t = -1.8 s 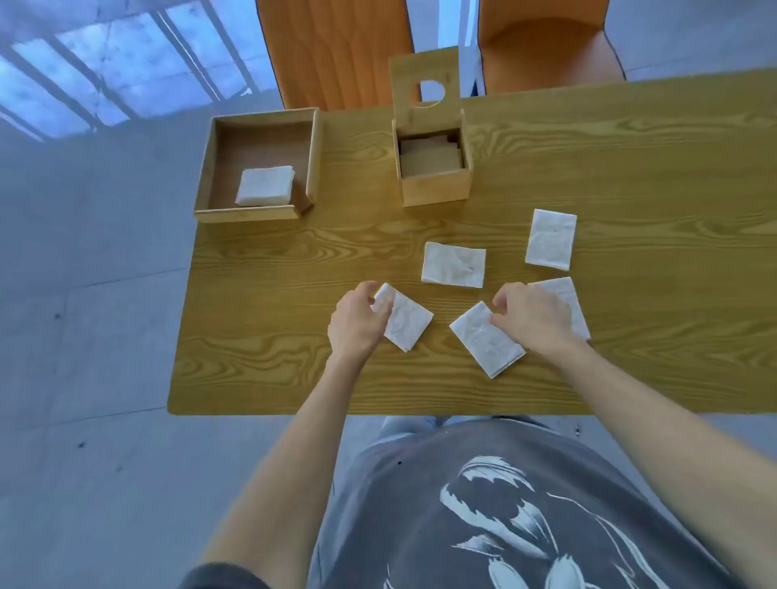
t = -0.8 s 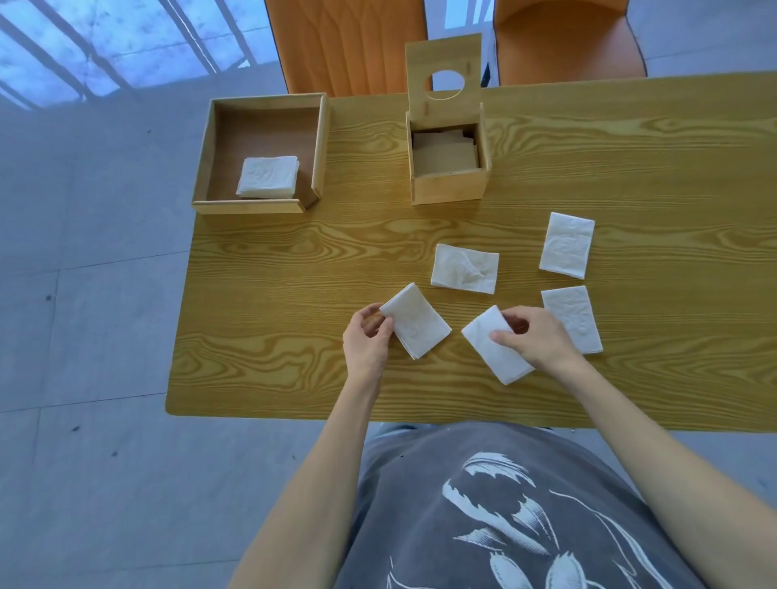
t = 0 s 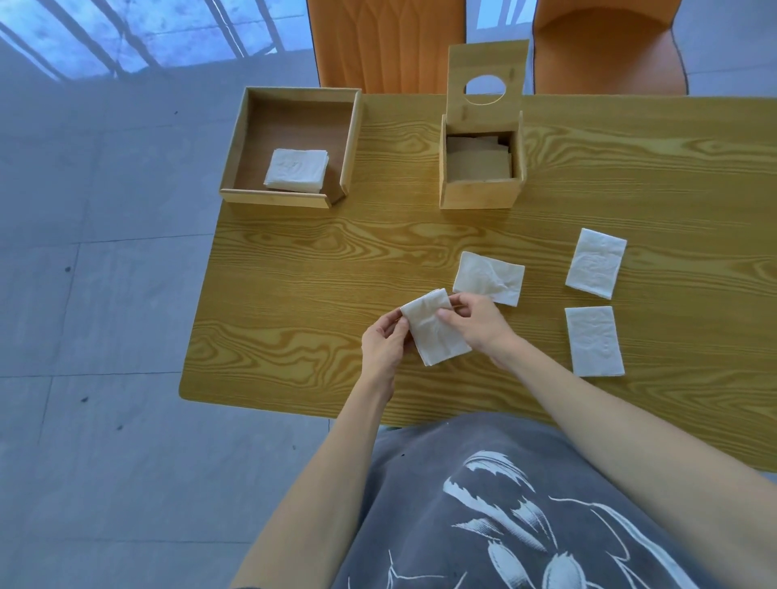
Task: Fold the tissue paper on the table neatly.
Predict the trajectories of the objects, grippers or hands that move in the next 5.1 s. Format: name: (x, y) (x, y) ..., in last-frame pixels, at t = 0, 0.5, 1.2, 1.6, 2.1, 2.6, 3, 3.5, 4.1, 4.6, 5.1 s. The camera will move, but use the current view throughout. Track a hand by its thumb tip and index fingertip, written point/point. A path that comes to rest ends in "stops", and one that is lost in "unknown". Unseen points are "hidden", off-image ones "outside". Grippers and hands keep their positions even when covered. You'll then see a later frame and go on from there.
folded white tissue: (432, 329) (433, 324) (434, 327) (436, 330) (430, 331) (443, 326) (467, 331) (486, 332) (511, 332) (509, 331) (501, 330)
folded white tissue: (489, 278) (489, 278) (491, 292) (497, 307) (454, 323) (445, 325) hidden hidden hidden hidden hidden
folded white tissue: (594, 341) (594, 341) (594, 341) (594, 341) (594, 341) (594, 341) (594, 341) (594, 341) (590, 341) (589, 326) (522, 325)
left hand: (404, 323)/(407, 315) (413, 317)/(403, 312) (411, 320)/(405, 314) (406, 326)/(410, 320) (409, 320)/(421, 316) (416, 304)/(430, 312) (447, 325)/(445, 314) (469, 324)/(459, 309) (495, 326)/(477, 309) (490, 326)/(478, 312) (490, 321)/(480, 311)
right hand: (439, 312)/(436, 308) (455, 281)/(460, 275) (494, 292)/(508, 270) (504, 300)/(513, 317) (454, 318)/(457, 312) (446, 322)/(451, 312) (489, 327)/(499, 313) (605, 336)/(607, 336) (596, 337)/(621, 337) (594, 323)/(591, 323) (526, 322)/(527, 317)

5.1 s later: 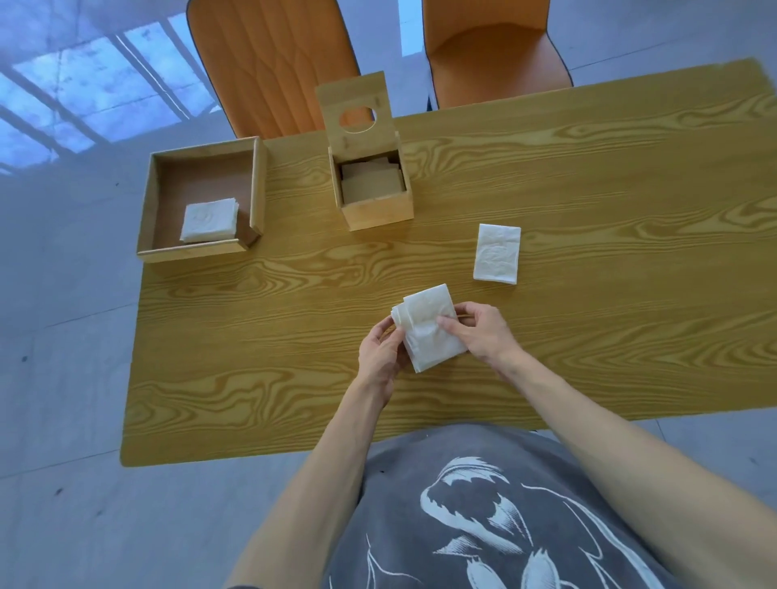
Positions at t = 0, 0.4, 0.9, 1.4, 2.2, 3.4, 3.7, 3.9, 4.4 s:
folded white tissue: (419, 333) (421, 324) (415, 302) (406, 294) (402, 322) (387, 339) (379, 326) (372, 322) (373, 312)
folded white tissue: (497, 254) (497, 254) (497, 254) (496, 251) (483, 278) hidden hidden hidden hidden
left hand: (407, 327)/(400, 319) (409, 318)/(400, 310) (403, 300)/(393, 288) (392, 292)/(382, 283) (385, 318)/(377, 311) (378, 340)/(372, 322) (366, 338)/(368, 317) (359, 335)/(360, 314) (363, 326)/(356, 306)
right hand: (437, 320)/(441, 316) (429, 319)/(436, 320) (459, 276)/(466, 281) (489, 253)/(522, 255) (488, 281)/(484, 298) (396, 349)/(407, 335) (389, 343)/(397, 314) (390, 331)/(392, 312) (385, 325)/(385, 309)

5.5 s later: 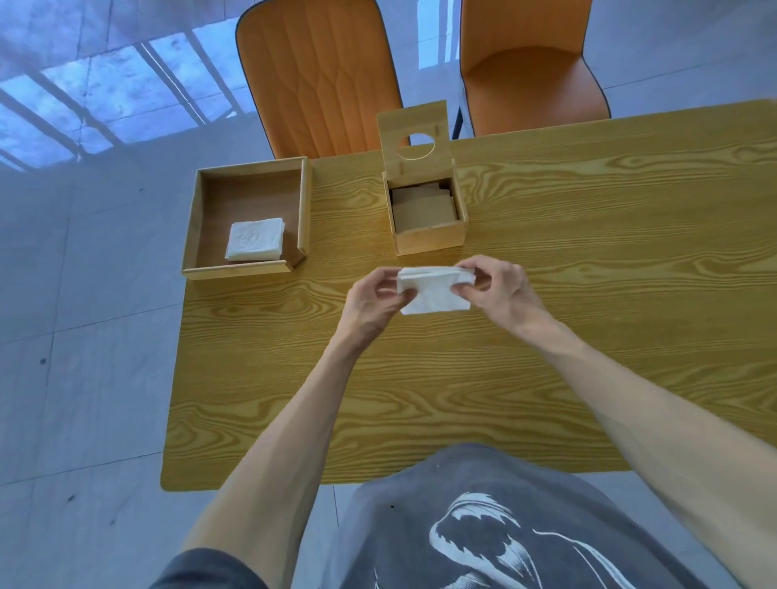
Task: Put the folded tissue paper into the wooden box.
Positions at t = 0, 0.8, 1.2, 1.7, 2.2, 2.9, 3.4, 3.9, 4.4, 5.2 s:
folded white tissue: (435, 289) (425, 193) (426, 207) (419, 203) (419, 203) (419, 203) (419, 203) (419, 203) (419, 203) hidden
stack of white tissues: (255, 239) (255, 239) (255, 239) (255, 239) (255, 239) (255, 238) (259, 241) (258, 234) (264, 239) (374, 215)
left hand: (416, 291)/(408, 275) (396, 175)/(392, 171) (394, 191)/(389, 191) (375, 213)/(372, 214) (250, 245)/(252, 244) (222, 226)/(211, 221) (238, 246)/(239, 239) (238, 248)/(236, 223) (233, 241)/(238, 234) (340, 206)/(336, 205)
right hand: (455, 290)/(457, 268) (439, 180)/(447, 166) (443, 185)/(445, 179) (442, 187)/(440, 185) (301, 221)/(302, 222) (273, 230)/(286, 226) (276, 239)/(278, 210) (267, 237)/(260, 217) (274, 232)/(269, 219) (386, 204)/(397, 190)

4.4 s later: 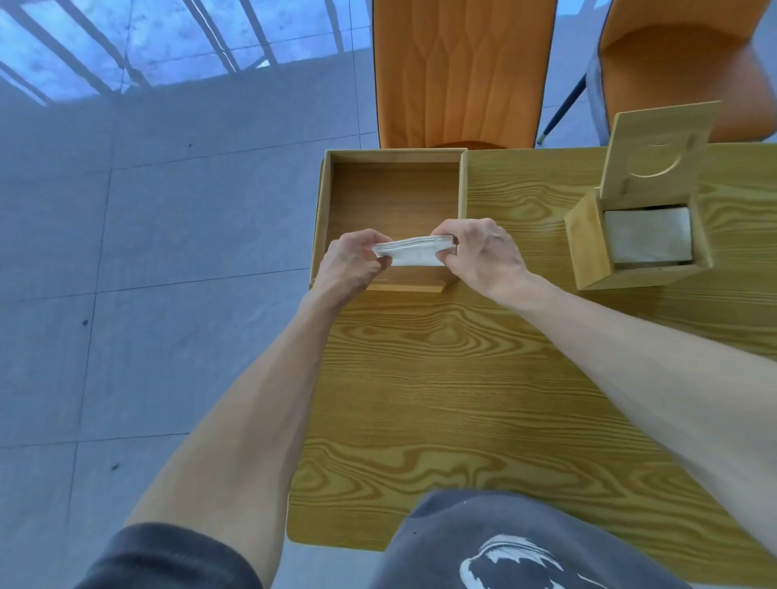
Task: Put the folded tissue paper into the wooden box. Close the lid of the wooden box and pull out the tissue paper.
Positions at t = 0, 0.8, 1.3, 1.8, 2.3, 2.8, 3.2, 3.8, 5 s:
stack of white tissues: (414, 250) (602, 249) (685, 233) (652, 232) (645, 234) stops
wooden box lid with oval hole: (653, 157) (653, 157) (653, 157) (653, 157) (653, 157) (664, 159) (675, 185) (677, 209) (654, 232)
left hand: (390, 255)/(393, 245) (573, 238)/(554, 232) (655, 213)/(642, 214) (623, 215)/(599, 208) (620, 219)/(611, 174) (622, 216)/(616, 179) (615, 208)/(616, 196) (650, 209)/(615, 215) (620, 245)/(592, 226)
right hand: (445, 250)/(436, 231) (642, 244)/(647, 223) (736, 217)/(736, 209) (694, 211)/(701, 200) (683, 221)/(698, 171) (684, 224)/(707, 175) outside/(716, 191) (740, 211)/(718, 210) (704, 260)/(717, 217)

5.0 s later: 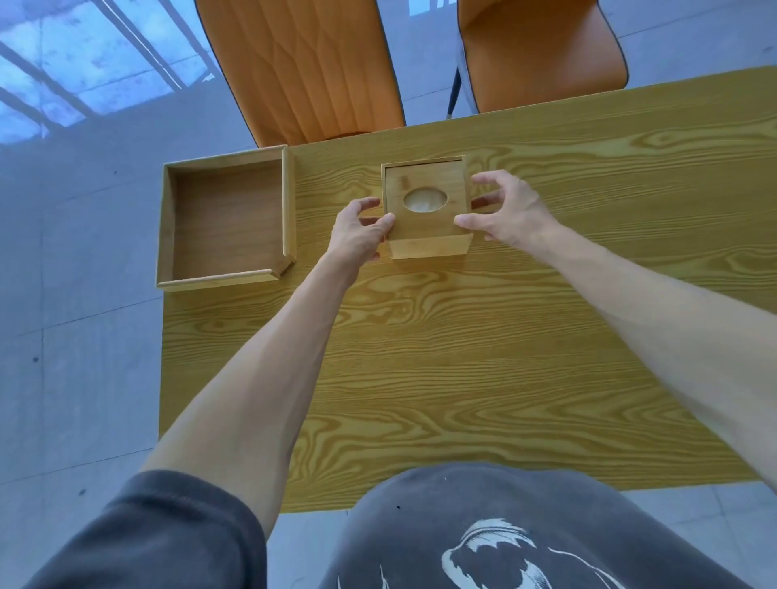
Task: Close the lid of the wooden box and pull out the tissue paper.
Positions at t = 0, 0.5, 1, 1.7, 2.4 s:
right hand: (455, 218)/(474, 178) (421, 199)/(420, 184) (413, 196)/(414, 171) (420, 195)/(426, 178) (437, 177)/(435, 178)

